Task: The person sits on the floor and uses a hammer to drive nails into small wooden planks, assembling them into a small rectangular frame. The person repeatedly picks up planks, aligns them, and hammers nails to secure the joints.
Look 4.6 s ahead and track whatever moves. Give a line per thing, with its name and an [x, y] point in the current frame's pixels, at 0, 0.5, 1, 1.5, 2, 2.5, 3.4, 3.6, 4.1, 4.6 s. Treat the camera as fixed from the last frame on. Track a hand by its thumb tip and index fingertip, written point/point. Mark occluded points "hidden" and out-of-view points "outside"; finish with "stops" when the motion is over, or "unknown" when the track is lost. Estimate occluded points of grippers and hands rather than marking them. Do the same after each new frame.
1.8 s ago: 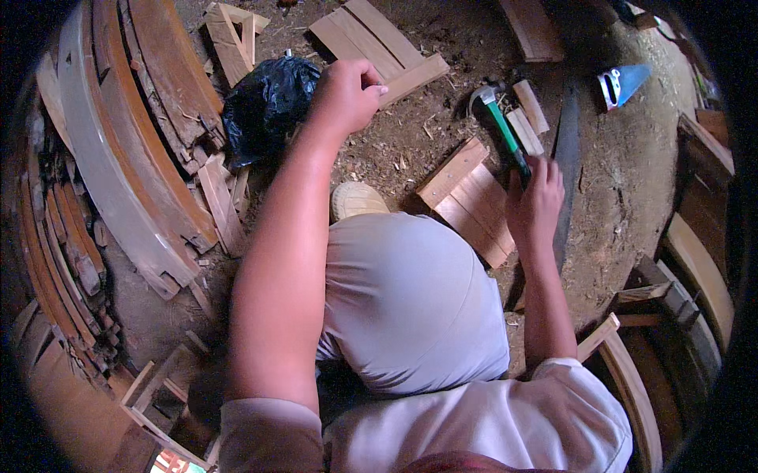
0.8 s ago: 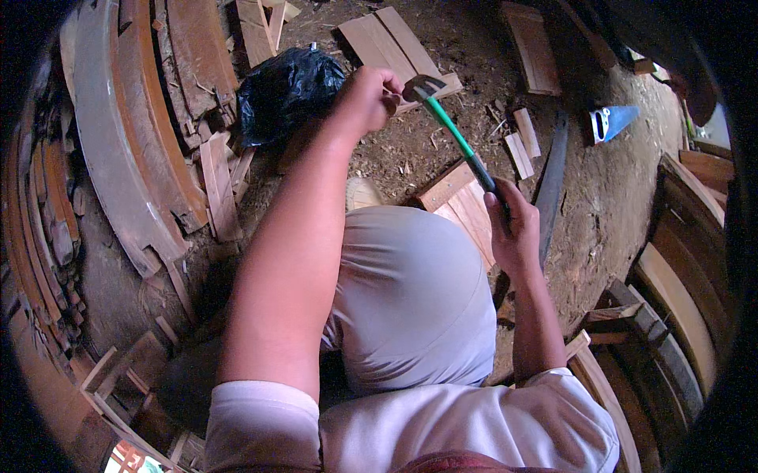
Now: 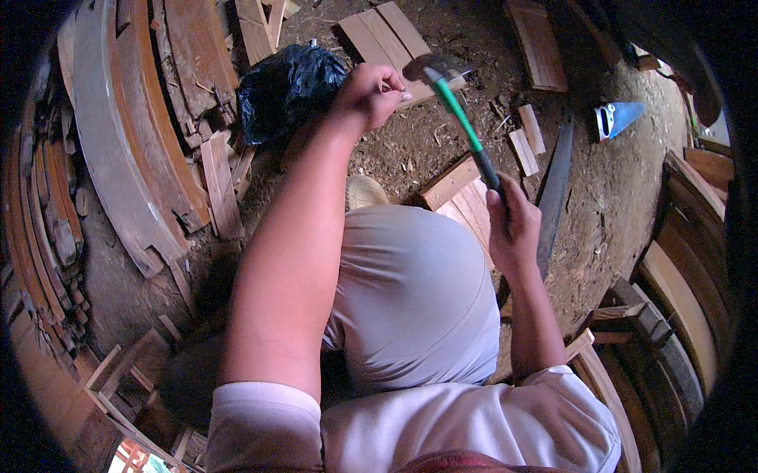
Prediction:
green-handled claw hammer: [471, 137] [462, 138] [483, 132] [475, 137] [503, 155] [490, 178] [459, 180] stops
left hand: [404, 96]/[402, 93] [409, 98]/[405, 94] [402, 98]/[398, 96] [400, 100]/[401, 97] [404, 102]/[398, 96] [406, 110]/[397, 79] [399, 109]/[388, 87] stops
right hand: [488, 193]/[492, 178] [484, 195]/[490, 179] [492, 196]/[497, 181] [483, 197]/[490, 184] [503, 212]/[498, 207] [495, 225]/[503, 218] [476, 228]/[490, 217] stops

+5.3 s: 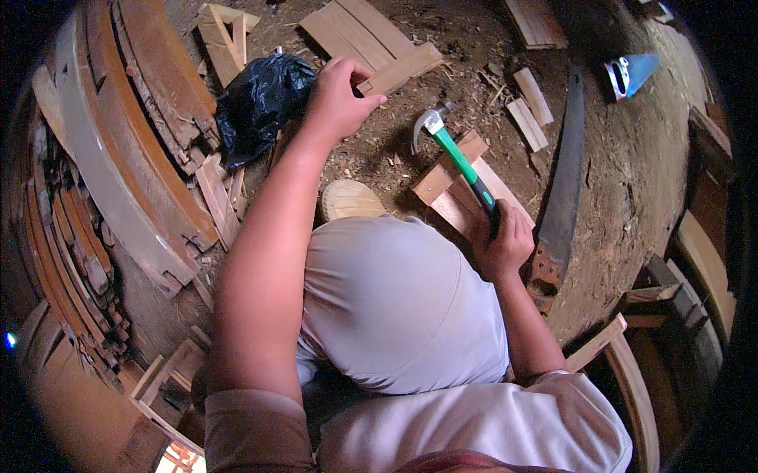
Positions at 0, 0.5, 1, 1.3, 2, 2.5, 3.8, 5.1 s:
green-handled claw hammer: [464, 167] [466, 165] [473, 164] [469, 116] [484, 99] [444, 112] [489, 103] [443, 111]
right hand: [485, 214]/[500, 201] [486, 216]/[500, 201] [495, 213]/[506, 197] [500, 183]/[504, 163] [498, 180]/[505, 162] [482, 177]/[486, 159] [498, 182]/[511, 158] [483, 173]/[490, 157]

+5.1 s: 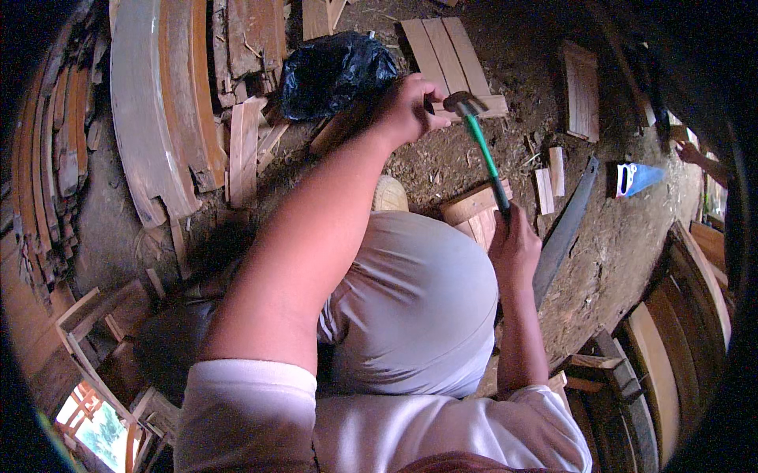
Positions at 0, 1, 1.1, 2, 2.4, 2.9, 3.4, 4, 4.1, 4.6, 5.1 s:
green-handled claw hammer: [486, 154] [529, 169] [481, 149] [549, 172] [542, 169] [538, 175] [492, 149] [531, 202] [530, 202] [528, 191] [491, 150]
left hand: [443, 124]/[441, 105] [445, 125]/[439, 103] [447, 127]/[439, 105] [446, 124]/[436, 102] [443, 124]/[440, 103] [443, 123]/[440, 102] [444, 124]/[439, 102] [424, 125]/[433, 98] [426, 125]/[433, 98] [441, 126]/[437, 100] [445, 124]/[436, 101]
right hand: [499, 216]/[509, 205] [506, 221]/[521, 207] [494, 209]/[501, 199] [517, 223]/[530, 213] [521, 228]/[535, 216] [515, 224]/[529, 212] [500, 215]/[511, 209] [507, 245]/[496, 244] [506, 245]/[495, 244] [507, 239]/[501, 237] [498, 218]/[514, 183]

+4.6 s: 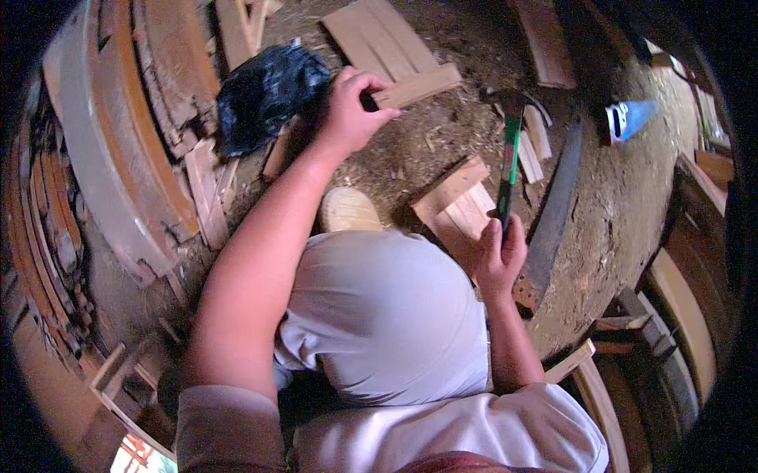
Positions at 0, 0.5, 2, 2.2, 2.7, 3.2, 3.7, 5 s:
green-handled claw hammer: [509, 162] [382, 143] [438, 144] [391, 139] [399, 139] [423, 151] [394, 136] [464, 151]
left hand: [397, 114]/[384, 88] [401, 112]/[384, 90] [406, 113]/[389, 90] [402, 115]/[386, 88] [396, 125]/[386, 70] stops
right hand: [495, 219]/[490, 218] [475, 203]/[480, 161] [493, 202]/[512, 166] [477, 199]/[479, 158] [491, 202]/[506, 165] [480, 203]/[486, 165] [485, 197]/[493, 156] [498, 213]/[512, 183]

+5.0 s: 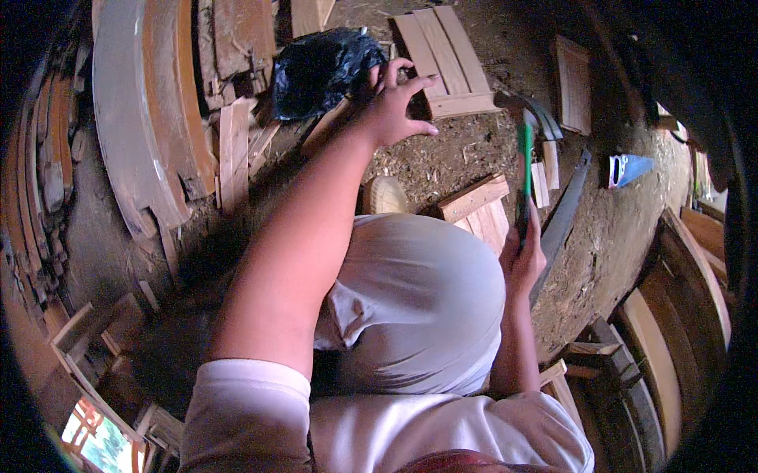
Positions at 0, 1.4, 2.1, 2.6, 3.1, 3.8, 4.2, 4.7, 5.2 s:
green-handled claw hammer: [527, 166] [484, 227] hidden hidden hidden hidden hidden hidden hidden
three-slat wooden panel with crosspiece: [443, 61] [447, 54] [445, 54] outside [94, 143] [163, 148] [146, 136] [105, 149] [112, 152]
left hand: [432, 132]/[435, 81] [221, 227]/[217, 214] [225, 224]/[215, 210] [185, 205]/[183, 157] [138, 195]/[152, 172] [164, 204]/[173, 186] [162, 232]/[145, 179] [136, 207]/[125, 201] [152, 200]/[131, 196]
right hand: [511, 227]/[529, 204] [465, 79]/[474, 74] [447, 101]/[498, 61] [286, 99]/outside [162, 232]/[123, 108] [189, 136]/[200, 127] [170, 84]/[175, 93] [138, 114]/[148, 106] [168, 115]/[172, 108]

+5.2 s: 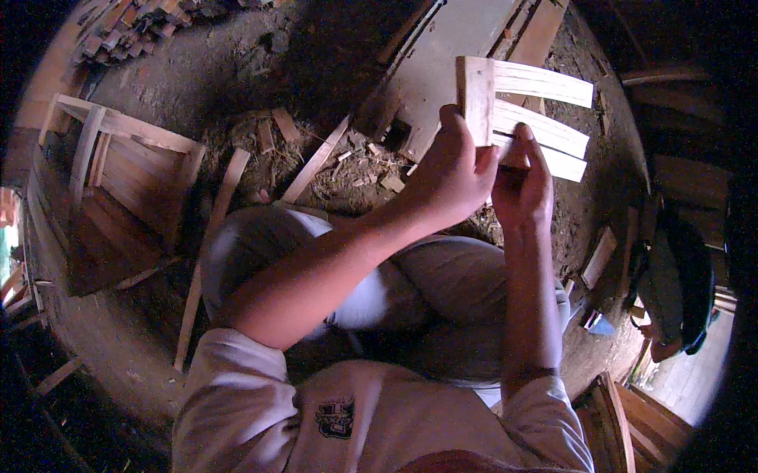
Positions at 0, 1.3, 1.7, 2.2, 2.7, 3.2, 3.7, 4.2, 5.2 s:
green-handled claw hammer: hidden hidden hidden hidden hidden hidden hidden [494, 301] [490, 137]
three-slat wooden panel with crosspiece: [521, 116] [515, 107] [507, 120] [519, 121] [540, 93] [442, 46] [414, 48] [390, 31] [428, 37]
left hand: [493, 152]/[463, 124] [503, 154]/[473, 117] [533, 191]/[494, 122] [510, 177]/[490, 134] [440, 114]/[421, 58] [432, 67]/[424, 56] [407, 49]/[383, 56] [387, 38]/[369, 27] [426, 65]/[413, 56]
right hand: [524, 132]/[511, 123] [527, 121]/[503, 107] [529, 121]/[493, 111] [546, 124]/[517, 111] [532, 103]/[531, 94] [443, 73]/[441, 56] [592, 271]/[602, 260] [493, 347]/[508, 348] [521, 183]/[513, 165]

